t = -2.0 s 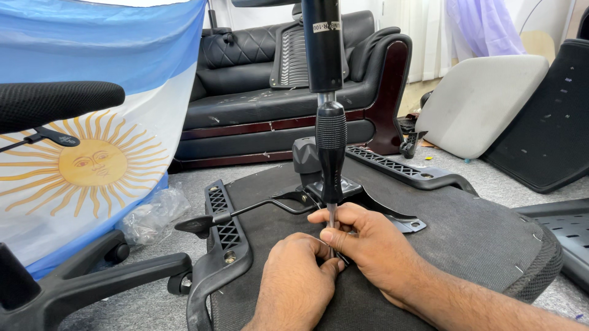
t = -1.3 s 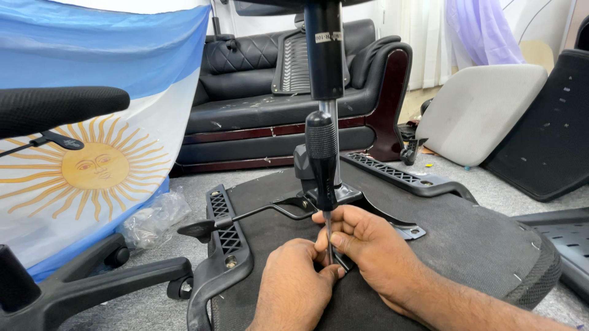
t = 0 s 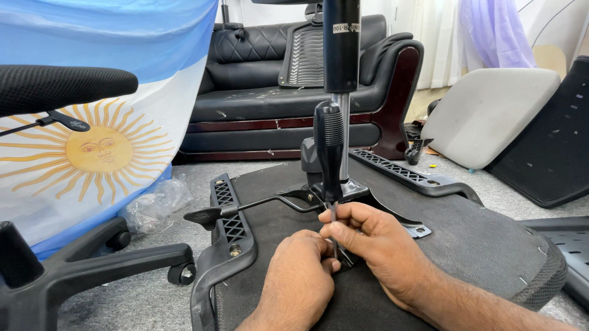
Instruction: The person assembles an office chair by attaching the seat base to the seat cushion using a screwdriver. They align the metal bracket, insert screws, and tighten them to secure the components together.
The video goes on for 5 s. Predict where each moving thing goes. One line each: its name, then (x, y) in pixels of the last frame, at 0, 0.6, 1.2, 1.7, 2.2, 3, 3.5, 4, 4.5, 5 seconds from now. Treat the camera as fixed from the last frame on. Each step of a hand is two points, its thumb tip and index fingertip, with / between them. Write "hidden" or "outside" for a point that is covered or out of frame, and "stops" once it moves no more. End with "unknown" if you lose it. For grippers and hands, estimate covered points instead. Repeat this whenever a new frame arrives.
black-handled screwdriver: (330, 169) (338, 167) (340, 167) (340, 169) (346, 167) (342, 164) (345, 167) (342, 167) (336, 168) (349, 167)
left hand: (339, 263)/(331, 262) (329, 259)/(330, 255) (340, 263)/(331, 259) (345, 264)/(328, 258) (357, 265)/(327, 249) (351, 267)/(327, 264) (345, 266)/(328, 264) (351, 267)/(325, 267) (349, 267)/(329, 262) (346, 266)/(334, 258)

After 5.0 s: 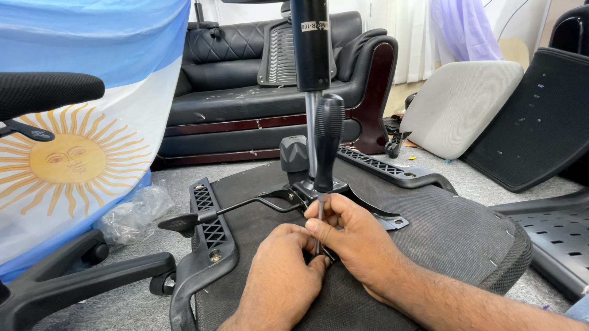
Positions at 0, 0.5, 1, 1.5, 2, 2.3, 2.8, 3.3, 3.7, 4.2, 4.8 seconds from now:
black-handled screwdriver: (325, 163) (319, 162) (313, 164) (298, 176) (304, 164) (316, 162) (315, 163) (316, 161) (316, 162) (312, 162) (306, 163)
right hand: (311, 223)/(306, 220) (317, 221)/(305, 215) (318, 221)/(301, 217) (306, 237)/(298, 233) (316, 226)/(300, 211) (319, 224)/(300, 209) (311, 224)/(302, 220) (319, 222)/(302, 213) (320, 222)/(301, 213) (314, 220)/(304, 216) (310, 225)/(307, 219)

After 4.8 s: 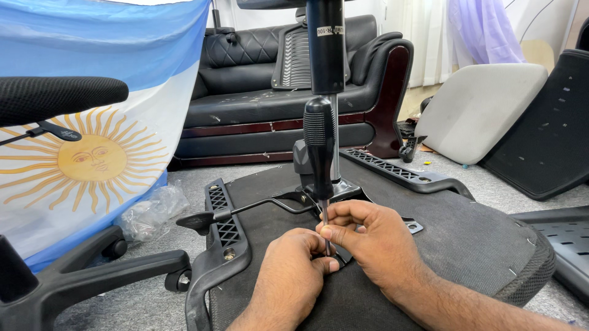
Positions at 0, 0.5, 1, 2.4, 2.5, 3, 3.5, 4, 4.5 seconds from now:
left hand: (337, 264)/(327, 256) (337, 263)/(325, 258) (338, 263)/(327, 257) (344, 265)/(327, 252) (343, 263)/(326, 256) (342, 262)/(323, 266) (345, 258)/(329, 254) (342, 268)/(321, 267) (341, 261)/(328, 258)
right hand: (324, 228)/(322, 222) (317, 229)/(320, 224) (323, 228)/(319, 225) (313, 236)/(326, 238) (312, 237)/(328, 240) (324, 232)/(315, 232) (316, 237)/(325, 237) (320, 235)/(319, 238) (317, 235)/(318, 233)

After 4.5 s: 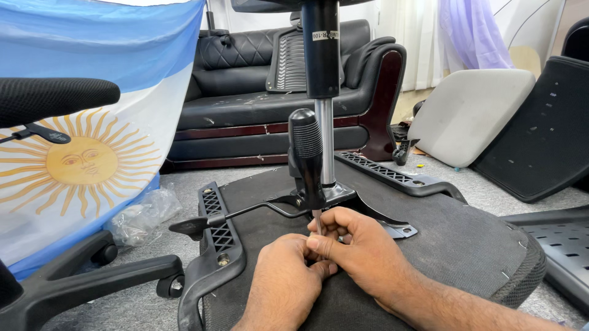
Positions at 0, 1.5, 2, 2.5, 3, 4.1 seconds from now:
black-handled screwdriver: (310, 177) (311, 173) (300, 178) (329, 171) (331, 172) (313, 174)
left hand: (335, 264)/(322, 261) (338, 269)/(318, 272) (334, 264)/(323, 255) (335, 267)/(318, 267) (335, 266)/(316, 270) (334, 266)/(315, 274)
right hand: (311, 238)/(312, 236) (316, 234)/(314, 235) (309, 242)/(311, 238) (315, 239)/(321, 236) (321, 230)/(307, 225) (317, 233)/(309, 234)

